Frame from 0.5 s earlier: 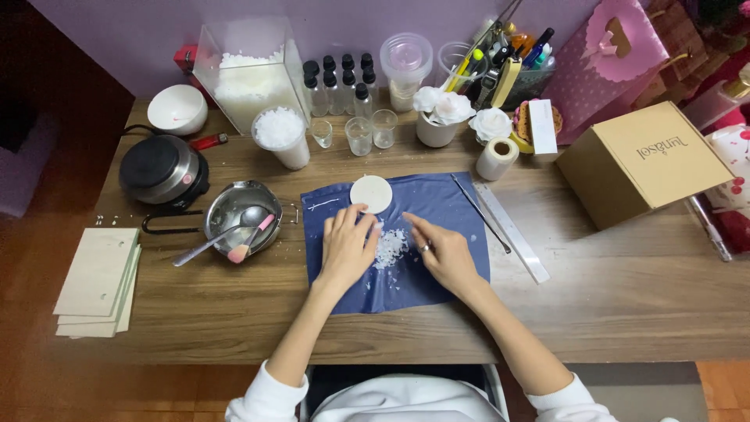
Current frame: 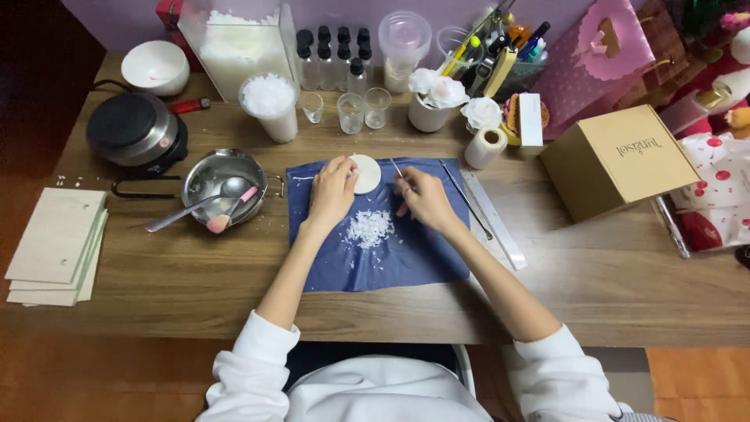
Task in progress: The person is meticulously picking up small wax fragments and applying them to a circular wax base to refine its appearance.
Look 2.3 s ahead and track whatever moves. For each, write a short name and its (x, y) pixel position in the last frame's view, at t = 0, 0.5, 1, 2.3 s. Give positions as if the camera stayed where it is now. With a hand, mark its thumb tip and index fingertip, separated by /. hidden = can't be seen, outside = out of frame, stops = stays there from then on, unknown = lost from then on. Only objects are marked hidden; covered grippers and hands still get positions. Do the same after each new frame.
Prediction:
round white wax disc: (362, 173) (363, 178) (367, 190) (367, 185)
thin metal sculpting tool: (409, 191) (413, 199) hidden (375, 204)
left hand: (356, 175)/(355, 172) (354, 175)/(354, 173) (355, 193)/(352, 191) (361, 196)/(356, 198)
right hand: (400, 183)/(393, 182) (400, 173)/(389, 171) (392, 189)/(383, 181) (381, 208)/(379, 205)

